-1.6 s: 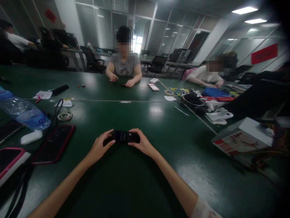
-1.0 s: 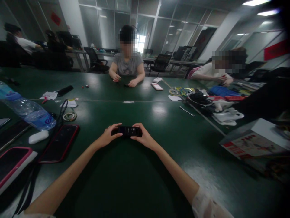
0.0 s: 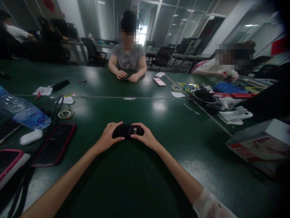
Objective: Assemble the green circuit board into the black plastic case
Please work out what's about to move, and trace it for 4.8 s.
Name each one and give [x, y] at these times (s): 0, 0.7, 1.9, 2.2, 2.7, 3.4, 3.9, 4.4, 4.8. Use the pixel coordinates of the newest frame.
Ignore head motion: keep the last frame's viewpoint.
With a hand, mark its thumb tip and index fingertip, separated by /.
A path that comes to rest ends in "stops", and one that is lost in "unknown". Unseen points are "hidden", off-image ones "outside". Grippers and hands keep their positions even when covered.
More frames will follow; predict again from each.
black plastic case: [130, 131] [130, 129] [147, 119] [147, 119] [148, 119] [138, 120] [131, 126] stops
right hand: [132, 136]/[133, 126] [132, 136]/[133, 123] [148, 123]/[153, 116] [148, 123]/[155, 115] [149, 123]/[155, 116] [141, 127]/[145, 117] [135, 133]/[136, 121] [134, 132]/[136, 121] [134, 134]/[134, 123]

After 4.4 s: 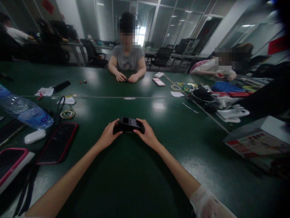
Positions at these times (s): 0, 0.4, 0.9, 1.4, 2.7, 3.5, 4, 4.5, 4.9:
black plastic case: [132, 125] [131, 126] [130, 129] [131, 129] [132, 129] [132, 126] [139, 117] [142, 119] [142, 118]
right hand: [135, 130]/[137, 120] [135, 132]/[135, 121] [134, 135]/[134, 124] [133, 136]/[133, 125] [134, 135]/[134, 124] [134, 133]/[135, 123] [142, 123]/[144, 116] [143, 123]/[147, 116] [146, 121]/[150, 114]

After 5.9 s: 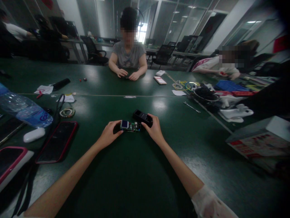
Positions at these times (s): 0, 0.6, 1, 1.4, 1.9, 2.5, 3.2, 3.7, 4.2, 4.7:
black plastic case: [143, 117] [146, 115] [136, 118] [132, 124] [134, 124] [132, 126] [132, 129] stops
left hand: [122, 131]/[122, 121] [122, 131]/[122, 121] [122, 131]/[121, 121] [122, 131]/[121, 121] [122, 132]/[121, 120] [124, 134]/[121, 119] [125, 133]/[122, 120] [125, 135]/[123, 121] stops
right hand: [143, 123]/[148, 115] [147, 121]/[152, 113] [139, 126]/[142, 114] [137, 130]/[138, 118] [137, 131]/[138, 120] [136, 134]/[136, 122] stops

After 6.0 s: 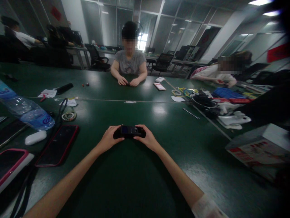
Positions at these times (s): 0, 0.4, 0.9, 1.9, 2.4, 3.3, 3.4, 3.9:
black plastic case: [132, 131] [136, 128] [142, 123] [135, 123] [133, 130] [132, 133] stops
right hand: [135, 137]/[136, 127] [138, 133]/[140, 124] [143, 128]/[148, 121] [139, 131]/[142, 120] [137, 136]/[138, 124] [136, 140]/[136, 129] stops

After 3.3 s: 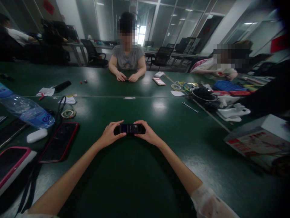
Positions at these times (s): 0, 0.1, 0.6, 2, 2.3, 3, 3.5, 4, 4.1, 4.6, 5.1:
black plastic case: [132, 128] [132, 129] [132, 128] [132, 129] [131, 129] [132, 125] [132, 125] [136, 120] [139, 117] [143, 117] [142, 118]
right hand: [136, 135]/[135, 124] [136, 136]/[135, 124] [135, 133]/[134, 124] [135, 134]/[134, 124] [135, 134]/[134, 124] [136, 128]/[136, 119] [135, 130]/[136, 120] [140, 125]/[141, 117] [142, 122]/[143, 115] [143, 122]/[148, 116] [146, 120]/[149, 113]

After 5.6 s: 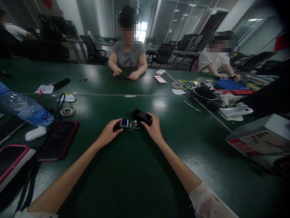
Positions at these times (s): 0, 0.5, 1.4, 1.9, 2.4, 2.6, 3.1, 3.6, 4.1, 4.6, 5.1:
black plastic case: [142, 117] [144, 116] [131, 123] [132, 127] [132, 127] [132, 127] [132, 127] [132, 127] [132, 123] [132, 124] [134, 121]
left hand: [122, 130]/[123, 119] [121, 130]/[123, 119] [121, 130]/[121, 118] [122, 127]/[122, 118] [123, 129]/[122, 119] [123, 130]/[123, 119] [125, 135]/[123, 121] [124, 133]/[123, 120] [122, 129]/[121, 117] stops
right hand: [143, 122]/[148, 113] [145, 121]/[150, 114] [136, 129]/[137, 117] [136, 132]/[136, 122] [135, 132]/[135, 122] [135, 132]/[135, 122] [135, 131]/[135, 122] [135, 129]/[135, 121] [136, 128]/[136, 118] [135, 129]/[136, 119] [137, 126]/[138, 117]

